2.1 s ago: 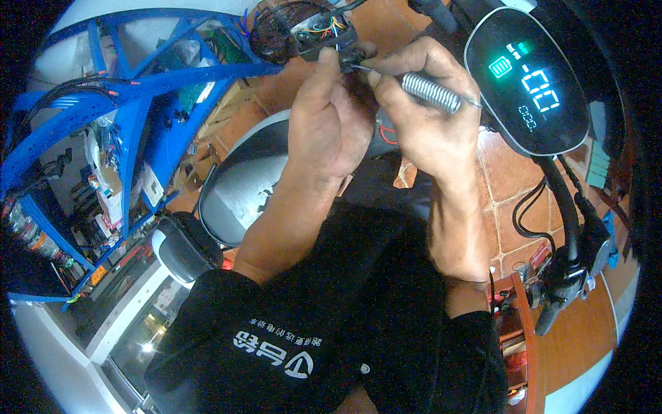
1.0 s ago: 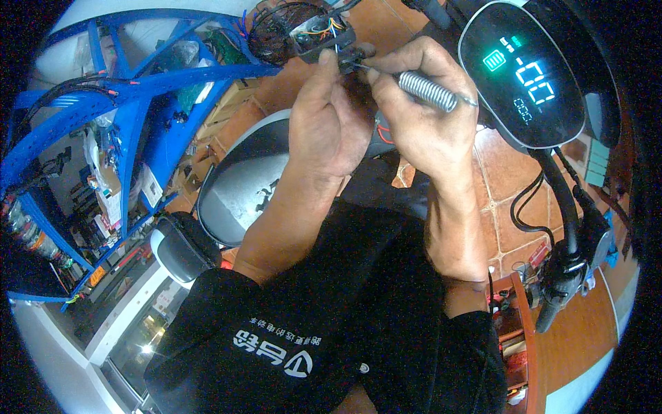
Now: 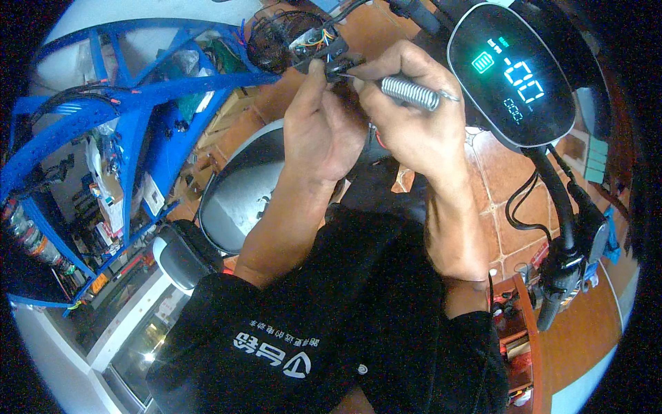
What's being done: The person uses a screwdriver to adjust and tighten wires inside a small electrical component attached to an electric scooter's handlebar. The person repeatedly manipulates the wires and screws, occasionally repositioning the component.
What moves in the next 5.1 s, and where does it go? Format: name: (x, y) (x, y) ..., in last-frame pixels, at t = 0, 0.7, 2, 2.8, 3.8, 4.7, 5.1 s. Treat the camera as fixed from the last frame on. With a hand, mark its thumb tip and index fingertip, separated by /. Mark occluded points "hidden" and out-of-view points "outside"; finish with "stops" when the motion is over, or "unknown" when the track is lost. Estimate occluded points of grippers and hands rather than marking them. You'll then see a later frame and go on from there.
left hand: (310, 59)/(345, 47) (304, 62)/(338, 44) (304, 68)/(342, 48) (304, 70)/(341, 47) (310, 67)/(346, 47) (317, 65)/(350, 45) (313, 61)/(356, 56)
right hand: (362, 80)/(364, 78) (357, 80)/(359, 75) (362, 85)/(368, 80) (368, 84)/(374, 81) (372, 82)/(376, 80) (367, 80)/(372, 80) (379, 84)/(382, 80)

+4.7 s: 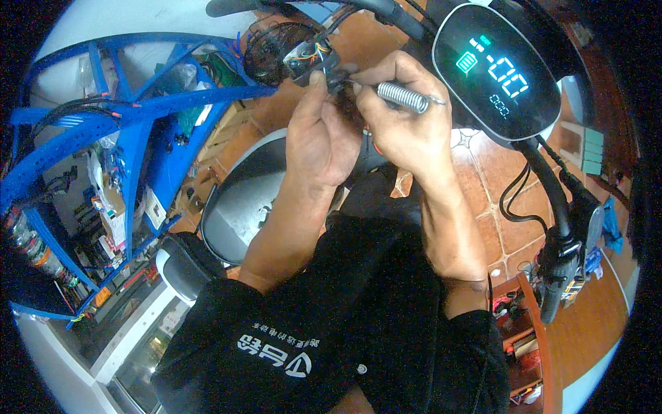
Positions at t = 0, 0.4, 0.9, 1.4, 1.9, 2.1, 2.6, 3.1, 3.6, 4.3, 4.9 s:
right hand: (359, 87)/(364, 86) (370, 90)/(373, 86) (373, 90)/(375, 86) (374, 90)/(377, 87) (371, 93)/(373, 87) (371, 88)/(372, 84) stops

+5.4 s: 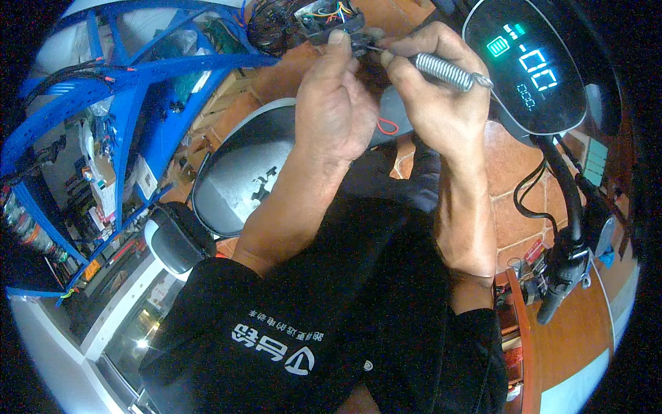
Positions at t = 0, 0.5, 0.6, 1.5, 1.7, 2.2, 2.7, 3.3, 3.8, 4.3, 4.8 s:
spring-handled screwdriver: (429, 64) (428, 65) (429, 63) (420, 61) (419, 61) (428, 64) (427, 66) (428, 68) (421, 67) (418, 69) (418, 73)
right hand: (389, 53)/(392, 49) (387, 56)/(392, 53) (385, 55)/(391, 52) (382, 52)/(384, 45) (383, 51)/(383, 44) (384, 54)/(389, 51) (384, 57)/(390, 54) (388, 55)/(391, 51) (379, 57)/(385, 54) (376, 56)/(382, 53) (385, 63)/(387, 58)

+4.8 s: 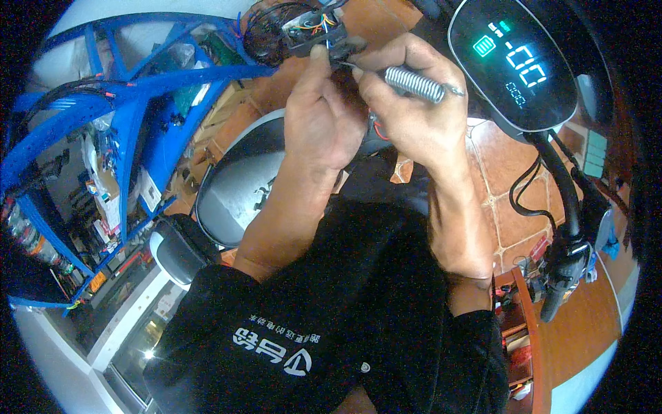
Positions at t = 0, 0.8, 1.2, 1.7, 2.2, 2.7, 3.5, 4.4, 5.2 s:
spring-handled screwdriver: (401, 79) (400, 76) (403, 76) (400, 79) (390, 76) (395, 75) (400, 82) (427, 90) (398, 84)
right hand: (369, 71)/(370, 67) (367, 71)/(371, 68) (367, 71)/(371, 68) (366, 72)/(369, 69) (361, 74)/(363, 67) (360, 74)/(362, 67) (367, 81)/(370, 74) (383, 83)/(387, 77) (366, 82)/(367, 76)

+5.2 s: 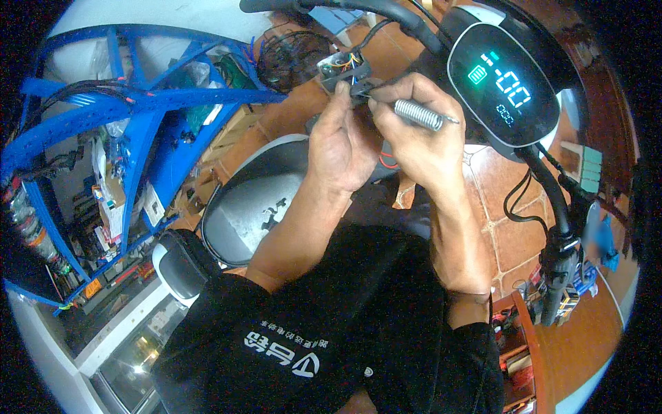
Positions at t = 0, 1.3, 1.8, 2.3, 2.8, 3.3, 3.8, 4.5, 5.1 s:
spring-handled screwdriver: (408, 110) (418, 113) (416, 111) (421, 112) (419, 112) (444, 114) (494, 163) (497, 185) (404, 193)
black switch housing with colored wires: (343, 70) (342, 69) (342, 68) (342, 68) (341, 67) (343, 71) (345, 63) (345, 57) (353, 58)
left hand: (334, 85)/(364, 70) (339, 80)/(371, 73) (338, 81)/(369, 73) (341, 83)/(371, 75) (338, 80)/(371, 74) (337, 79)/(375, 77) (343, 81)/(392, 76) (355, 79)/(400, 77) (286, 208)/(274, 201)
right hand: (380, 107)/(382, 102) (390, 108)/(393, 103) (389, 106)/(393, 101) (393, 107)/(397, 103) (392, 105)/(394, 101) (410, 107)/(417, 106) (460, 150)/(476, 157) (471, 175)/(488, 177) (385, 195)/(384, 190)

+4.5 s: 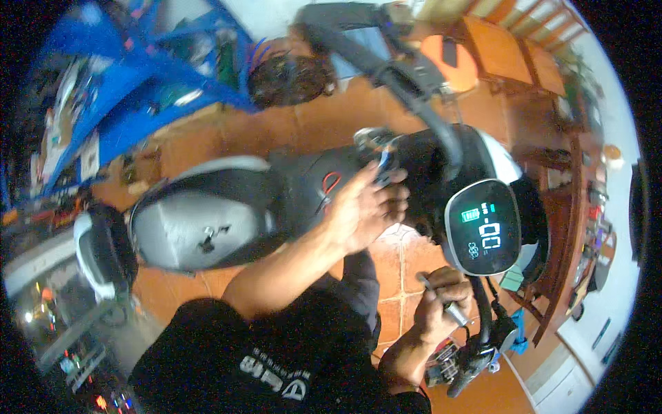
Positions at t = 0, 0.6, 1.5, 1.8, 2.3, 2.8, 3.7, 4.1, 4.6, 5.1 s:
spring-handled screwdriver: (447, 304) (369, 285) (377, 281) (275, 297) (195, 362) (191, 380) (199, 406) stops
small black switch button: (220, 230) (224, 232) (242, 224) (216, 309) (180, 361) (175, 380) (175, 392) (179, 394) stops
left hand: (368, 164)/(404, 178) (229, 233)/(220, 222) (243, 228)/(241, 221) (209, 303)/(214, 295) (175, 357)/(174, 346) (179, 382)/(170, 369) (178, 392)/(171, 378) (180, 394)/(177, 380) (181, 397)/(180, 383) (182, 396)/(181, 383)
right hand: (431, 292)/(441, 294) (349, 278)/(350, 275) (356, 286)/(360, 277) (261, 301)/(260, 289) (190, 357)/(179, 356) (186, 376)/(179, 371) (190, 399)/(182, 390) (193, 397)/(190, 394) stops

